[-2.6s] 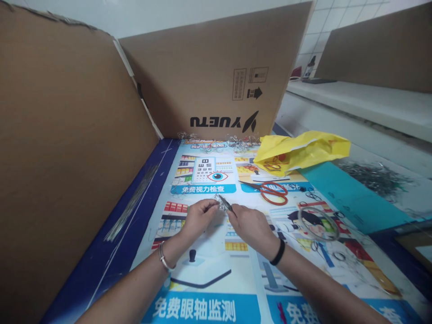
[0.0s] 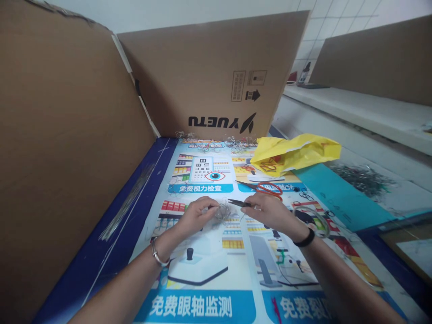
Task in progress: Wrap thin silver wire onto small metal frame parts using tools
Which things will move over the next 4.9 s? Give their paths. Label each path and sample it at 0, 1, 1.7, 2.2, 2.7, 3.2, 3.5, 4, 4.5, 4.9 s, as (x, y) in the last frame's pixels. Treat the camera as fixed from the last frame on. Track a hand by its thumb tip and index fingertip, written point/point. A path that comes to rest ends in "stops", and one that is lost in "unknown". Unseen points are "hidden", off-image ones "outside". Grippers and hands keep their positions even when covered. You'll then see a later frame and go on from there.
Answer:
yellow-handled needle-nose pliers: (246, 205) (241, 212) (240, 209) (244, 210) (242, 210) (239, 211) stops
silver wire-wrapped metal frame piece: (223, 212) (224, 218) (224, 217) (224, 216) (225, 218) (224, 219) stops
left hand: (216, 208)/(220, 211) (219, 212)/(222, 215) (219, 212)/(221, 215) (219, 212)/(223, 214) (220, 213)/(223, 215) (219, 213)/(223, 215) (218, 214)/(222, 216) (219, 215)/(221, 218) (220, 216)/(222, 219) (220, 217)/(221, 222)
right hand: (244, 207)/(246, 209) (240, 216)/(243, 221) (238, 213)/(240, 216) (245, 216)/(243, 213) (241, 213)/(240, 209) (239, 213)/(238, 208) (239, 214)/(237, 209) (239, 214)/(238, 209) (241, 214)/(242, 214) (241, 214)/(240, 212)

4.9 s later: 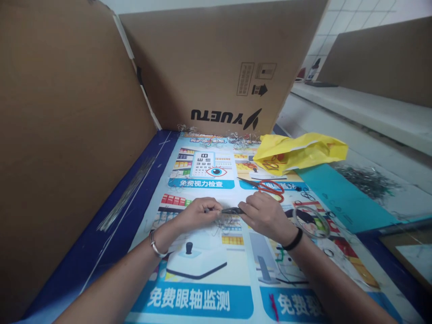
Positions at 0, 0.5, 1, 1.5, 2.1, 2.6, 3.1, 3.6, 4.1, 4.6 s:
yellow-handled needle-nose pliers: (240, 211) (238, 213) (238, 213) (237, 210) (249, 196) (240, 208) stops
silver wire-wrapped metal frame piece: (225, 218) (225, 219) (223, 219) (222, 217) (224, 209) (222, 208) (223, 210) (224, 211) stops
left hand: (221, 213)/(222, 218) (220, 214)/(223, 220) (220, 213)/(221, 218) (221, 210)/(220, 214) (219, 205)/(218, 209) (217, 200)/(216, 205) (219, 202)/(218, 208) (217, 200)/(221, 210) (218, 202)/(223, 208) (222, 209)/(220, 206)
right hand: (242, 211)/(241, 209) (239, 214)/(242, 213) (239, 214)/(242, 215) (238, 211)/(241, 213) (246, 199)/(247, 199) (244, 206)/(244, 207) (247, 207)/(239, 204) (246, 207)/(238, 203) stops

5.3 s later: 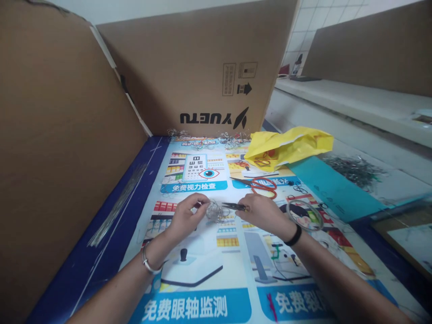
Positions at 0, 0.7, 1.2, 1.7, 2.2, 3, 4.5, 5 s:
left hand: (207, 204)/(208, 205) (209, 209)/(209, 206) (207, 207)/(208, 205) (205, 204)/(210, 204) (207, 205)/(212, 202) (207, 211)/(214, 211) (205, 213)/(212, 209) (204, 209)/(214, 209)

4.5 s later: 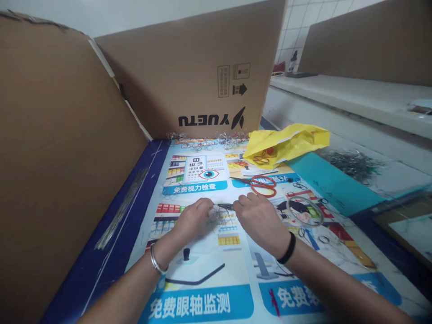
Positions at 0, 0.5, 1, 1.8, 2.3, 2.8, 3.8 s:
yellow-handled needle-nose pliers: (234, 207) (232, 208) (234, 207) hidden hidden hidden (243, 201)
silver wire-wrapped metal frame piece: (216, 214) (215, 216) (217, 215) (220, 221) (220, 222) stops
left hand: (206, 213)/(213, 209) (205, 210)/(214, 209) (203, 212)/(213, 212) (213, 220)/(217, 219) (213, 220)/(218, 219) (210, 221)/(219, 221) (209, 222)/(218, 223)
right hand: (241, 208)/(239, 213) (239, 209)/(238, 213) (235, 208)/(237, 211) (223, 220)/(217, 204) (222, 220)/(221, 213) (221, 216)/(222, 215) (228, 218)/(226, 216)

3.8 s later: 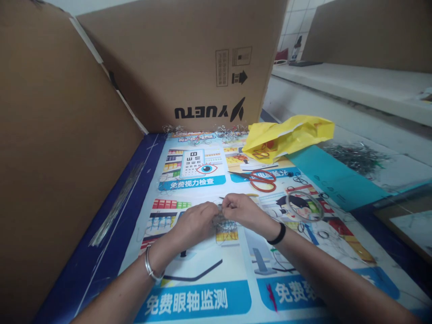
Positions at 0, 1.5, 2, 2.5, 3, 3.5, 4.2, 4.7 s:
left hand: (207, 218)/(216, 218) (210, 212)/(214, 213) (212, 214)/(214, 218) (210, 212)/(214, 212) (212, 208)/(215, 210) stops
right hand: (226, 214)/(224, 212) (225, 213)/(219, 204) (226, 214)/(219, 204) (227, 214)/(221, 210) (224, 212)/(222, 212) (222, 213)/(221, 212) (220, 214)/(223, 218) (220, 212)/(220, 211)

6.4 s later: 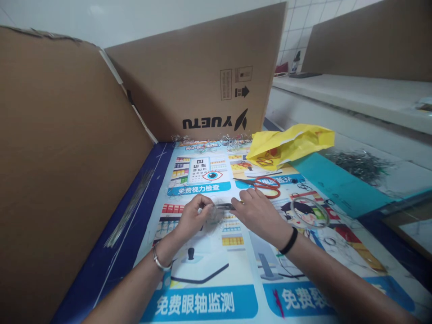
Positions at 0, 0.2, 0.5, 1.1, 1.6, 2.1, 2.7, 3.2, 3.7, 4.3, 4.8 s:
yellow-handled needle-nose pliers: (233, 207) (233, 205) (231, 208) (241, 207) (239, 216) (238, 215) (237, 214) (241, 209) (236, 211) (234, 210) (238, 214)
left hand: (210, 206)/(210, 207) (211, 205)/(211, 207) (210, 205)/(211, 207) (209, 206)/(212, 208) (214, 212)/(216, 214) (213, 211)/(217, 214) (210, 208)/(214, 211) (210, 209)/(214, 212) (212, 211)/(216, 215) (216, 215)/(219, 217) (213, 209)/(215, 213)
right hand: (233, 211)/(237, 206) (233, 209)/(237, 204) (235, 209)/(235, 207) (237, 209)/(238, 210) (235, 220)/(241, 226) (235, 220)/(239, 223) (232, 219)/(239, 226) (238, 213)/(243, 216) (237, 214)/(241, 212) (237, 213)/(240, 214) (236, 217)/(242, 216)

